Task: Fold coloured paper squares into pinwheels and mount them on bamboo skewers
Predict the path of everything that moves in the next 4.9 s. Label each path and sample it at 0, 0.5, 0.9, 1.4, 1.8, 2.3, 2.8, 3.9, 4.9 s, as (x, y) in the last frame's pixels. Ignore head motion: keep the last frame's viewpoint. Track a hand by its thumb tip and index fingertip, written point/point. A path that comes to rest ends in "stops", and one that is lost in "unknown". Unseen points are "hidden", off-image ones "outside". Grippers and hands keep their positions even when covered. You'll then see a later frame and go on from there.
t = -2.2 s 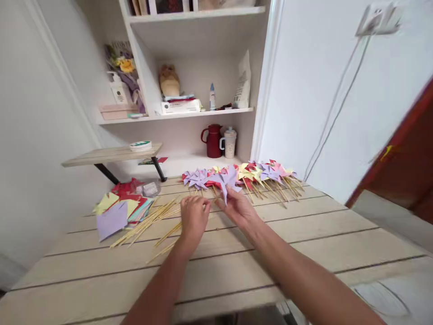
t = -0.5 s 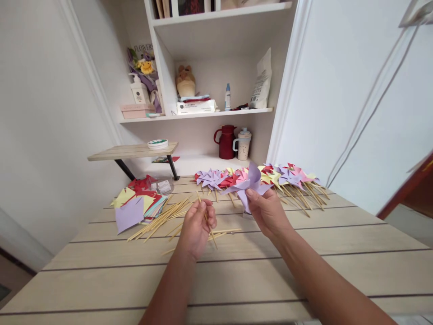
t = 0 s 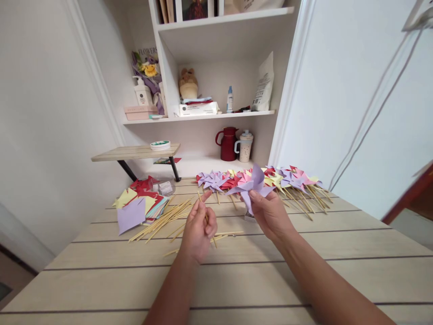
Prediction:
purple paper pinwheel: (252, 188) (251, 187) (250, 186) (250, 186) (251, 188) (234, 235) (236, 234) (239, 245) (234, 235)
single bamboo skewer: (207, 221) (210, 228) (226, 218) (223, 215) (202, 222) (214, 207) (227, 218) (217, 215) (230, 224)
left hand: (206, 201)/(210, 193) (214, 210)/(214, 199) (233, 220)/(238, 218) (228, 217)/(231, 224) (201, 207)/(203, 204) (219, 211)/(218, 212) (227, 233)/(231, 223) (220, 219)/(226, 226) (225, 238)/(231, 232)
right hand: (249, 191)/(250, 187) (248, 191)/(249, 185) (249, 192)/(249, 186) (248, 192)/(248, 186) (248, 192)/(249, 189) (240, 224)/(236, 227) (243, 222)/(240, 226) (242, 235)/(241, 235) (241, 230)/(237, 231)

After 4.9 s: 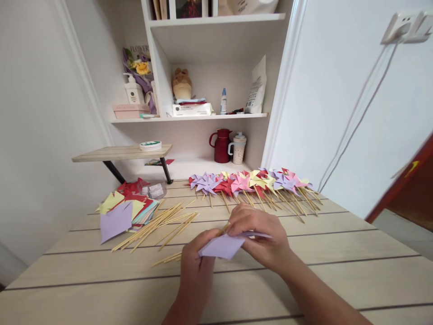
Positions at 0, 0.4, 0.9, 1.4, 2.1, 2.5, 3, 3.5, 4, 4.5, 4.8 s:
purple paper pinwheel: (227, 244) (227, 244) (227, 244) (227, 244) (226, 250) (228, 266) (225, 275) (228, 273) (223, 266) (229, 267) (229, 260)
single bamboo skewer: (223, 230) (223, 230) (224, 232) (222, 235) (219, 239) (220, 248) (219, 253) (220, 251) (216, 244) (219, 247) (221, 245)
left hand: (217, 245)/(224, 238) (216, 248)/(221, 235) (212, 244)/(222, 236) (204, 247)/(216, 235) (209, 250)/(213, 240) (213, 251)/(214, 239) (211, 248)/(213, 237) (211, 253)/(214, 240) (205, 249)/(212, 235) (208, 249)/(216, 238) (207, 251)/(218, 239)
right hand: (234, 238)/(229, 239) (233, 238)/(230, 238) (233, 238)/(230, 239) (230, 240)/(233, 242) (234, 244)/(230, 242) (245, 252)/(230, 250) (243, 261)/(229, 256) (246, 257)/(231, 245) (237, 266)/(231, 242) (242, 253)/(229, 249) (238, 246)/(231, 248)

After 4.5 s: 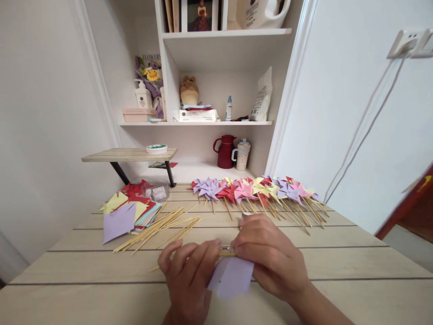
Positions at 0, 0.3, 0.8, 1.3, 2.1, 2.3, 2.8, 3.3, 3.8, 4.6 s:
purple paper pinwheel: (232, 275) (232, 268) (227, 231) (204, 216) (180, 210) (180, 211) (200, 188) (220, 168) (216, 179) (212, 188)
single bamboo skewer: (223, 254) (224, 252) hidden hidden (193, 239) (194, 238) (210, 216) (228, 189) (226, 194) hidden
left hand: (211, 255)/(219, 244) (209, 257)/(221, 246) (215, 244)/(225, 240) (208, 228)/(215, 239) (187, 220)/(190, 220) (188, 220)/(192, 220) (194, 225)/(190, 210) (190, 233)/(192, 224) stops
right hand: (246, 262)/(233, 256) (242, 254)/(235, 255) (231, 227)/(233, 201) (227, 218)/(224, 208) (199, 258)/(199, 251) (201, 255)/(204, 259) (213, 231)/(216, 234) (231, 199)/(236, 206) (231, 202)/(232, 201) (229, 210)/(230, 207)

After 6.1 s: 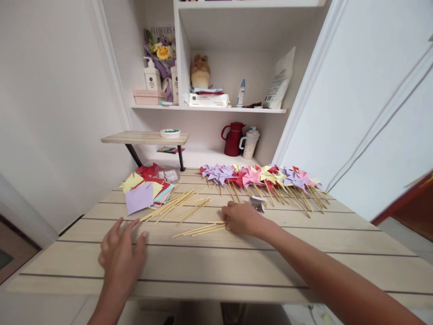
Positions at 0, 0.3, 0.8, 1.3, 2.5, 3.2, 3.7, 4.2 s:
left hand: (139, 229)/(138, 222) (149, 234)/(148, 223) (153, 238)/(154, 229) (153, 239)/(155, 229) (152, 239)/(154, 229) (152, 242)/(157, 231) (151, 241)/(157, 230) (162, 232)/(165, 220)
right hand: (229, 226)/(226, 221) (213, 221)/(203, 217) (229, 211)/(225, 211) (198, 210)/(196, 209) (204, 227)/(195, 208) (183, 192)/(173, 185) (181, 195)/(177, 194) (176, 210)/(173, 206)

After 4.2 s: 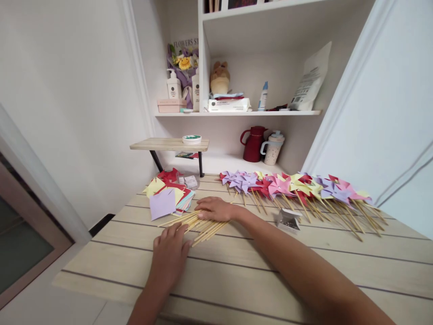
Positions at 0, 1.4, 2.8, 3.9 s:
bunch of bamboo skewers: (199, 223) (216, 222) (213, 226) (209, 229)
left hand: (185, 240)/(188, 227) (213, 246)/(203, 220) (214, 249)/(204, 220) (210, 242)/(204, 215)
right hand: (199, 218)/(194, 212) (228, 200)/(226, 202) (219, 193)/(215, 196) (214, 239)/(199, 213)

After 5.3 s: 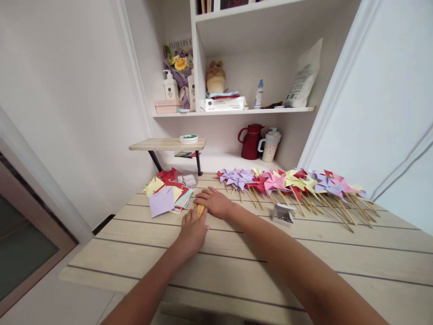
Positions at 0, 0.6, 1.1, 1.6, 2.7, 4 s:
bunch of bamboo skewers: (199, 212) (196, 209) (197, 203) (196, 206) (198, 205) (197, 215)
left hand: (205, 226)/(205, 210) (204, 222)/(202, 206) (206, 222)/(204, 211) (205, 223)/(204, 212) (207, 225)/(208, 212) (137, 223)/(152, 214)
right hand: (201, 208)/(194, 204) (197, 208)/(188, 204) (209, 188)/(204, 178) (192, 187)/(192, 195) (205, 179)/(196, 184) (188, 264)/(178, 272)

